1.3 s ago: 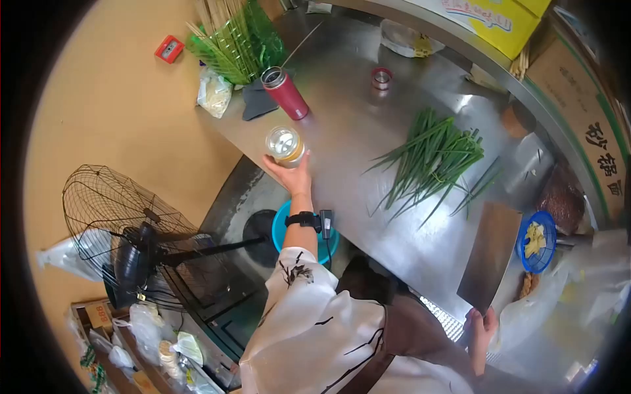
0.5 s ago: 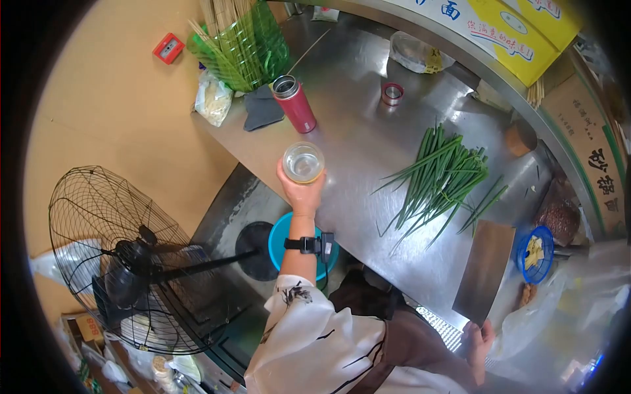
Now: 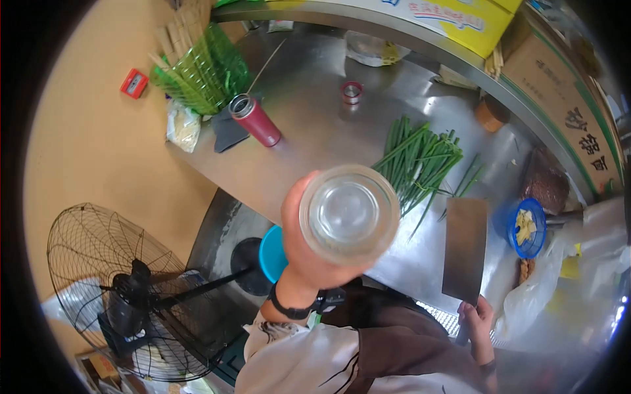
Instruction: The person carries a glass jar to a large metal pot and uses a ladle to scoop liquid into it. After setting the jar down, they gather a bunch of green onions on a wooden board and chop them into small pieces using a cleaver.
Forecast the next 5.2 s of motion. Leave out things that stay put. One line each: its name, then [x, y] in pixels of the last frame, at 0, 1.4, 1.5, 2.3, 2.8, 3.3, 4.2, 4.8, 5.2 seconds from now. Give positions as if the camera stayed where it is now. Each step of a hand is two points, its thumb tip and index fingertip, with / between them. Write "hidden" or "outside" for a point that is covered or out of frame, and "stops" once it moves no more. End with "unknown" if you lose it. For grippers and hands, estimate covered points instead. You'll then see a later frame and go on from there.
glass jar with yellow sleeve: [349, 214] [467, 385] [466, 393] outside outside outside outside hidden hidden
steel cleaver: [465, 251] [471, 254] [471, 255] [470, 254] [471, 255] [473, 253] [477, 250] [481, 247] [485, 247]
left hand: [381, 245]/[320, 177] outside outside outside unknown
right hand: [467, 303]/[463, 303] [471, 308]/[468, 307] [472, 308]/[469, 307] [471, 309]/[468, 308] [471, 309]/[468, 308] [472, 309]/[468, 308] [475, 308]/[471, 308] [478, 306]/[473, 308] [481, 305]/[474, 307]

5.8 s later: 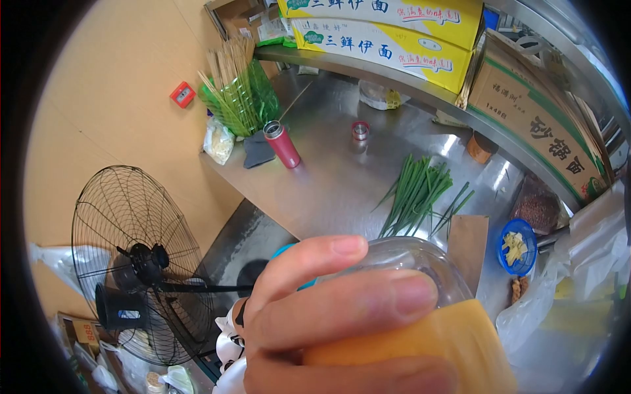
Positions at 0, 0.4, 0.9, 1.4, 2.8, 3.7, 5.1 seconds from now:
glass jar with yellow sleeve: [414, 330] [433, 337] [461, 350] [485, 378] [485, 336] [483, 296] outside
steel cleaver: [468, 252] [473, 251] [478, 252] [483, 248] [471, 272] [496, 306] outside
left hand: outside/[396, 392] outside outside unknown
right hand: [465, 308]/[459, 310] [468, 306]/[461, 307] [471, 301]/[463, 305] [472, 302]/[465, 304] [472, 309]/[463, 315] [483, 336]/[473, 341] outside

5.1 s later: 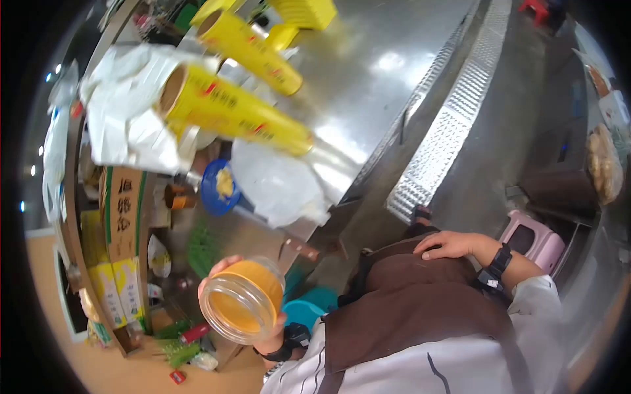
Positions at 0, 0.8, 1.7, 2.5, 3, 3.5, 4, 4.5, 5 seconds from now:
glass jar with yellow sleeve: [244, 298] [428, 26] outside [557, 0] [576, 27] hidden hidden hidden hidden
left hand: [289, 318]/[204, 275] [500, 13]/outside unknown
right hand: [422, 259]/[413, 255] [518, 121]/[513, 122] unknown

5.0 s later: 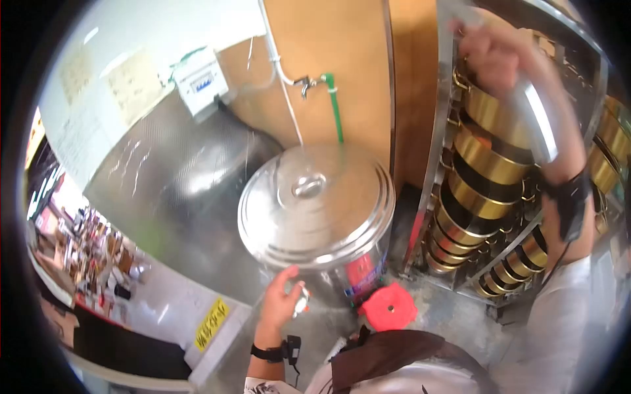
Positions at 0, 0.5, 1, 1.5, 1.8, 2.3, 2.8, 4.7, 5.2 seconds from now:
long steel ladle: [513, 74] [366, 154] [412, 204] [423, 183] [412, 186] [365, 212] [365, 226] hidden hidden
large round steel pot lid: [315, 202] [315, 202] [318, 205] [311, 201] [280, 205] [245, 240] [248, 239] hidden hidden
left hand: [300, 284]/[294, 268] [291, 230]/[287, 217] [314, 188]/[309, 184] [300, 178]/[297, 173] [262, 194]/[260, 188] [222, 233]/[218, 227] [225, 233]/[222, 227] unknown
right hand: [478, 16]/[456, 23] [391, 233]/[397, 223] [415, 291]/[424, 282] [431, 259]/[439, 246] [429, 251]/[435, 229] [382, 242]/[384, 231] [384, 250]/[381, 250] unknown

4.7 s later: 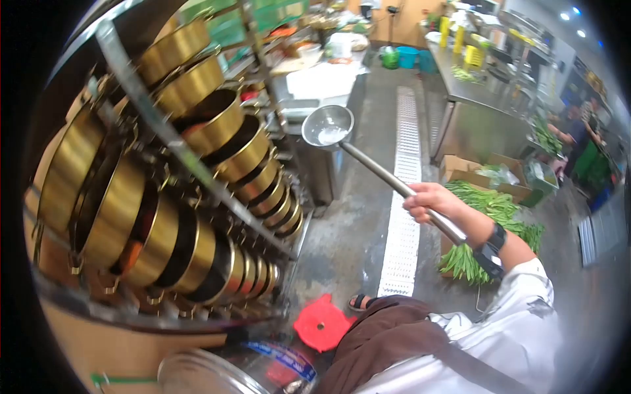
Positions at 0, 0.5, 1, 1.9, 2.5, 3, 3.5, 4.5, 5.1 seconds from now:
long steel ladle: hidden hidden hidden [362, 104] [360, 102] [359, 103] [340, 156] [285, 320] [222, 373]
large round steel pot lid: hidden hidden hidden [206, 378] [206, 378] [206, 378] [213, 393] outside outside

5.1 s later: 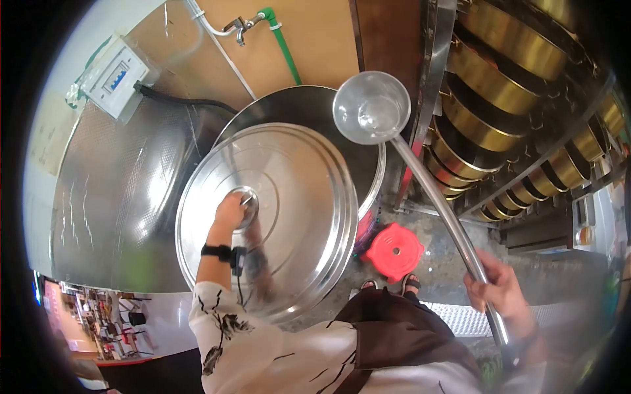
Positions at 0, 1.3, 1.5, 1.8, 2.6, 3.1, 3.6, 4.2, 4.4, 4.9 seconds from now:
glass jar with yellow sleeve: [584, 235] [584, 235] [584, 235] [584, 235] [584, 235] [584, 235] [583, 237] [582, 238] [583, 246] [600, 288]
large round steel pot lid: [266, 222] [277, 184] [282, 166] [292, 165] [388, 164] [479, 168] hidden hidden hidden hidden
left hand: [245, 206]/[243, 199] [260, 172]/[257, 170] [265, 161]/[264, 161] [273, 149]/[270, 144] [286, 132]/[284, 121] [497, 237]/[502, 223] [524, 256]/[522, 250] [549, 231]/[549, 228] [549, 233]/[549, 231] [571, 266]/[568, 264]

